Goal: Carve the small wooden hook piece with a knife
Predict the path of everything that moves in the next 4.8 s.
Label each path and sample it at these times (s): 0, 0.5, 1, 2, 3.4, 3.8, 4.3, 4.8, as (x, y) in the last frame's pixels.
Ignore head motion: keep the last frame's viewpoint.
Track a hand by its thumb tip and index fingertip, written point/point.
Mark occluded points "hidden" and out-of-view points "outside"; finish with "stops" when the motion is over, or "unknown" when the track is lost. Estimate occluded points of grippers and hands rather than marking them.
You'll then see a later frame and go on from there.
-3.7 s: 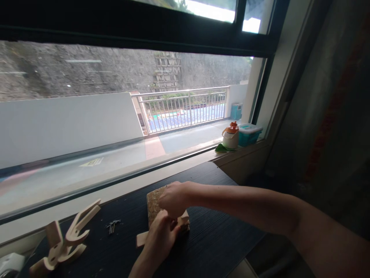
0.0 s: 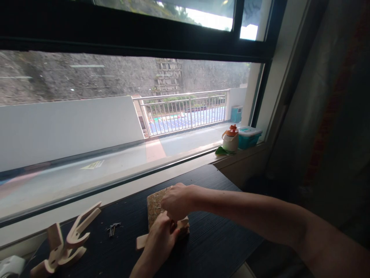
left hand: (176, 228)/(179, 225) (176, 228)/(179, 226) (176, 228)/(179, 224) (177, 228)/(179, 223) (178, 226)/(180, 223) (179, 227)/(180, 224) (179, 228)/(179, 225) (176, 225)/(176, 216)
right hand: (173, 218)/(170, 216) (176, 219)/(171, 219) (175, 219)/(170, 217) (174, 220)/(172, 218) (175, 221)/(171, 218) (173, 218)/(172, 215) (168, 215)/(170, 213) (149, 227)/(148, 219)

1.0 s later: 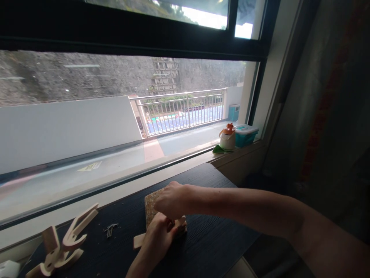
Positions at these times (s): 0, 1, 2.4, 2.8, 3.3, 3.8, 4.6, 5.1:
small thin metal tool: hidden hidden hidden hidden hidden (174, 228) (198, 216) hidden
left hand: (174, 226)/(176, 222) (175, 226)/(177, 221) (175, 224)/(178, 221) (177, 225)/(178, 222) (177, 226)/(177, 223) (173, 223)/(174, 215) (177, 226)/(177, 225) (179, 227)/(175, 223)
right hand: (172, 217)/(167, 215) (171, 218)/(169, 216) (172, 219)/(168, 217) (170, 216)/(169, 213) (165, 214)/(167, 212) (146, 226)/(145, 218) (205, 215)/(205, 216) (183, 218)/(183, 218)

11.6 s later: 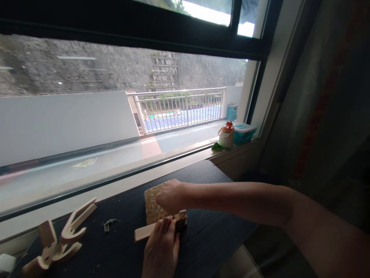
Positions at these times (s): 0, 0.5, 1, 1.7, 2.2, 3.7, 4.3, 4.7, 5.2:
right hand: (171, 210)/(168, 208) (170, 208)/(170, 206) (171, 210)/(169, 211) (170, 206)/(170, 209) (175, 208)/(170, 209) (168, 207)/(170, 211) (172, 210)/(171, 213) (170, 214)/(168, 211) (169, 219)/(173, 219)

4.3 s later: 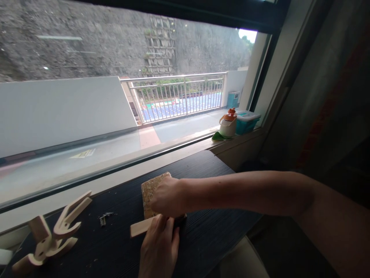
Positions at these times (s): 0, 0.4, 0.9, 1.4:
right hand: (168, 208)/(167, 211) (166, 212)/(165, 208) (165, 219)/(170, 219) (178, 211)/(174, 207)

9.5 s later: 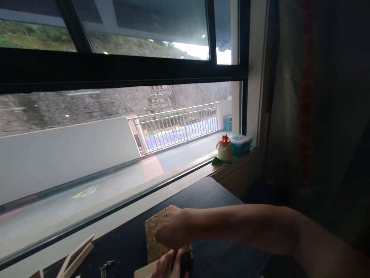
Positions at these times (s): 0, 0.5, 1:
right hand: (172, 243)/(172, 245) (172, 240)/(173, 237) (170, 246)/(171, 246)

